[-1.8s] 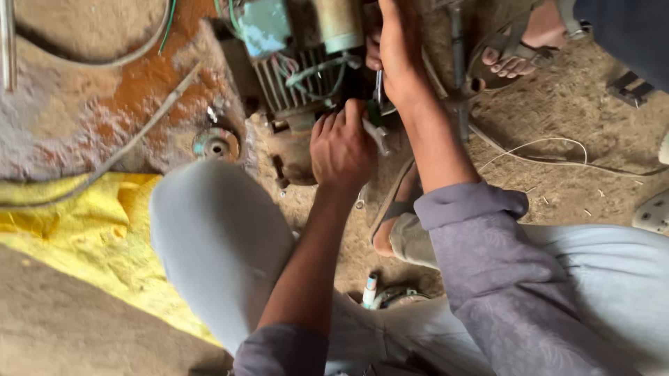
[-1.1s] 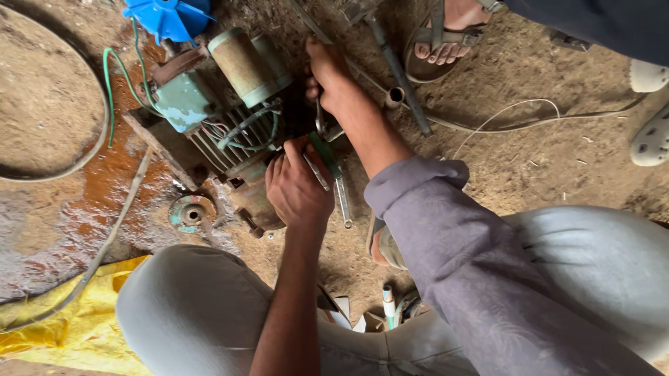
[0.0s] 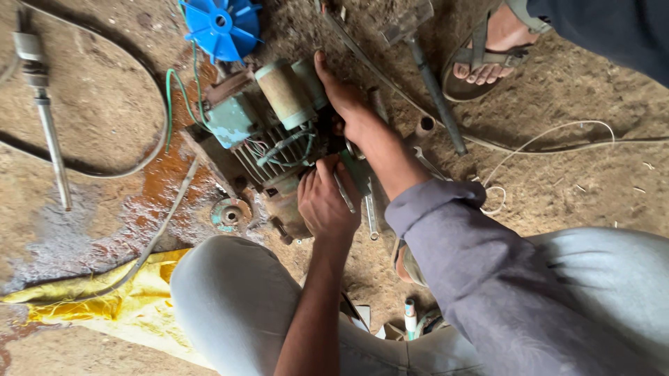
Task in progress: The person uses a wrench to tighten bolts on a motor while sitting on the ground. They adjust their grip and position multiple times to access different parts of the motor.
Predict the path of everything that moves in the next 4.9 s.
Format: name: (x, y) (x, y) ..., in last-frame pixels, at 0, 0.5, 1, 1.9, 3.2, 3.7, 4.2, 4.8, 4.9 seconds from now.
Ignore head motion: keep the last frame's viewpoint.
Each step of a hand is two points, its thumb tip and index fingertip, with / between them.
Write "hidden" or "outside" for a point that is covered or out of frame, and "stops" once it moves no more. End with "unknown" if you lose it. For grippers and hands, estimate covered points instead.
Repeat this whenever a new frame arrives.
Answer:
dull steel open-ended wrench: (343, 191) (343, 196) (341, 193) (343, 188) (337, 196) (339, 197) (330, 170) (350, 200) (347, 180)
left hand: (338, 167)/(334, 163) (339, 166)/(337, 156) (332, 170)/(328, 163) (330, 177)/(326, 168) (327, 190)/(325, 181) (327, 190)/(325, 180) (323, 180)/(308, 160) (333, 197)/(311, 186) (342, 184)/(323, 162)
right hand: (317, 57)/(313, 90) (304, 66)/(310, 81) (302, 73)/(312, 100) (321, 80)/(312, 106) (293, 70)/(303, 82) (301, 73)/(313, 81) (321, 87)/(330, 94) (323, 59)/(327, 70) (321, 57)/(325, 69)

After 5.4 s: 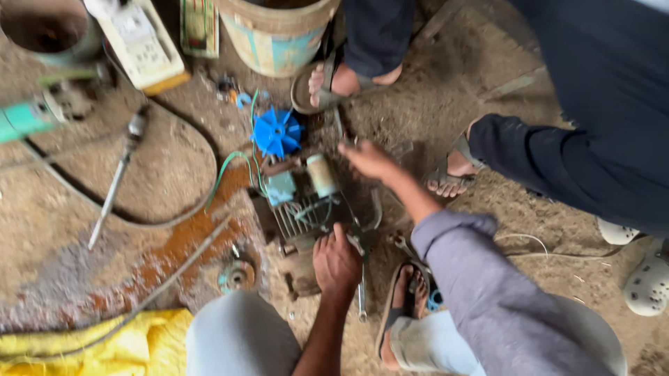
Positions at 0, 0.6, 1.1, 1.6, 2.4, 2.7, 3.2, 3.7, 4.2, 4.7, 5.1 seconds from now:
long silver open-ended wrench: (350, 210) (350, 210) (350, 210) (350, 209) (356, 207) (357, 201) (362, 172) (360, 182) (355, 188) (351, 189) (349, 180)
dull steel open-ended wrench: (354, 242) (354, 247) (355, 247) (357, 245) (356, 243) (360, 240) (359, 229) stops
right hand: (338, 146)/(352, 165) (353, 160)/(364, 164) (350, 212)/(356, 218) (346, 214)/(353, 219) (357, 206)/(359, 213) (358, 201)/(360, 209) (371, 183)/(370, 187) (359, 178)/(354, 185) (356, 188)/(351, 189) (361, 202)/(358, 200) (360, 195)/(356, 193)

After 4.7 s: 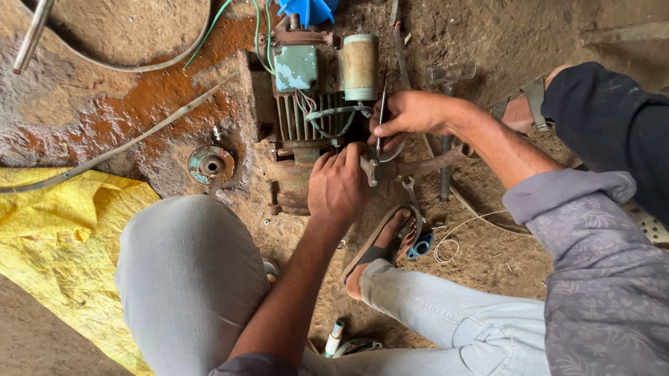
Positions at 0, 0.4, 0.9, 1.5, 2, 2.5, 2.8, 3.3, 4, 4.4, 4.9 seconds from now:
long silver open-ended wrench: (382, 113) (387, 99) (401, 79) (385, 92) (377, 103) (373, 128) (374, 133) (376, 135) (374, 111) stops
dull steel open-ended wrench: (368, 168) (368, 167) (337, 152) (362, 156) (356, 160) (356, 159) stops
left hand: (360, 168)/(360, 151) (358, 166)/(359, 149) (355, 150)/(349, 141) (367, 163)/(359, 146) (358, 170)/(353, 146) (364, 168)/(354, 146) (362, 170)/(350, 145) (368, 164)/(347, 140) (364, 165)/(352, 145) (367, 166)/(355, 144) (357, 167)/(352, 145)
right hand: (379, 134)/(375, 131) (383, 126)/(379, 121) (388, 98)/(381, 99) (379, 99)/(383, 98) (372, 104)/(379, 100) (369, 123)/(371, 127) (365, 130)/(375, 138) (368, 125)/(377, 133) (372, 125)/(379, 133) (369, 128)/(377, 135) (369, 125)/(374, 135)

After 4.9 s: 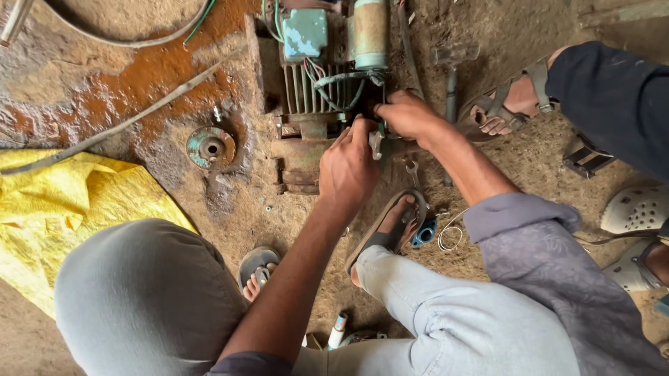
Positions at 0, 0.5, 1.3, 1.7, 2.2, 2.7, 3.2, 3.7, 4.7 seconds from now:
long silver open-ended wrench: (384, 99) (388, 87) (397, 70) (391, 66) (389, 72) (385, 78) (404, 70) (394, 66) (372, 121)
dull steel open-ended wrench: (374, 142) (373, 141) (361, 126) (365, 125) (370, 128) (374, 132) (402, 127) (398, 113) hidden
left hand: (368, 151)/(365, 128) (372, 149)/(362, 129) (370, 139)/(352, 124) (372, 140)/(353, 129) (378, 140)/(357, 133) (371, 142)/(361, 125) (389, 129)/(370, 111) (403, 128)/(387, 109) (412, 87)/(392, 51)
right hand: (376, 111)/(380, 121) (384, 104)/(394, 99) (383, 95)/(392, 96) (377, 93)/(385, 93) (380, 95)/(385, 101) (385, 52)/(373, 55) (432, 8)/(407, 17) outside/(410, 16) (432, 7)/(430, 30)

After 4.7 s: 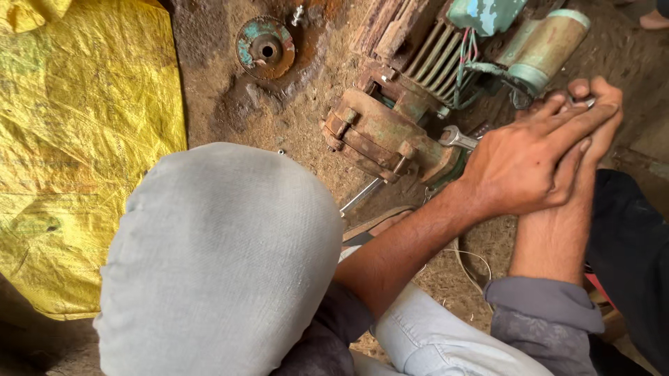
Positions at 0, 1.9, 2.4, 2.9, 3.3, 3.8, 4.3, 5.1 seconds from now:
long silver open-ended wrench: (473, 143) hidden hidden hidden (519, 138) (537, 142) (486, 100) (471, 100)
dull steel open-ended wrench: hidden hidden hidden hidden (525, 148) (521, 154) (488, 144) (497, 143)
left hand: (577, 148)/(601, 105) (569, 98)/(569, 77) unknown
right hand: (603, 82)/(583, 101) (601, 78)/(583, 45) unknown

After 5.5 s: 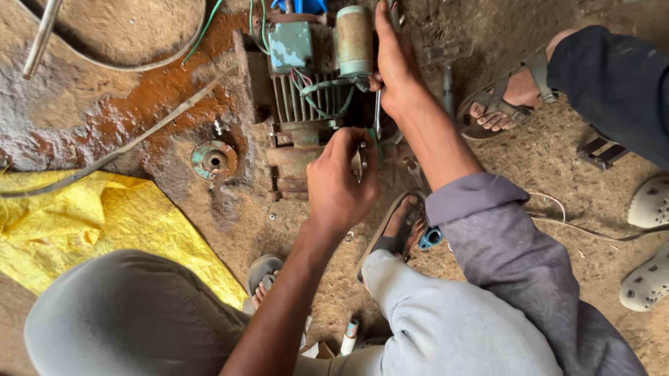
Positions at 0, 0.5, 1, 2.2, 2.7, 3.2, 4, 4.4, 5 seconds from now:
long silver open-ended wrench: (378, 96) hidden hidden hidden hidden hidden (400, 109) (389, 92) (383, 100)
dull steel open-ended wrench: (361, 162) hidden hidden hidden hidden hidden hidden hidden (375, 147)
left hand: (380, 147)/(365, 137) (370, 110)/(382, 78) (371, 96)/(381, 49) (362, 77)/(361, 33) unknown
right hand: (383, 6)/(365, 35) (385, 12)/(363, 31) (357, 48)/(363, 28) (373, 32)/(372, 43) (380, 42)/(373, 57) (384, 33)/(366, 59) (418, 20)/(405, 50) (404, 22)/(397, 40) (397, 29)/(387, 47)

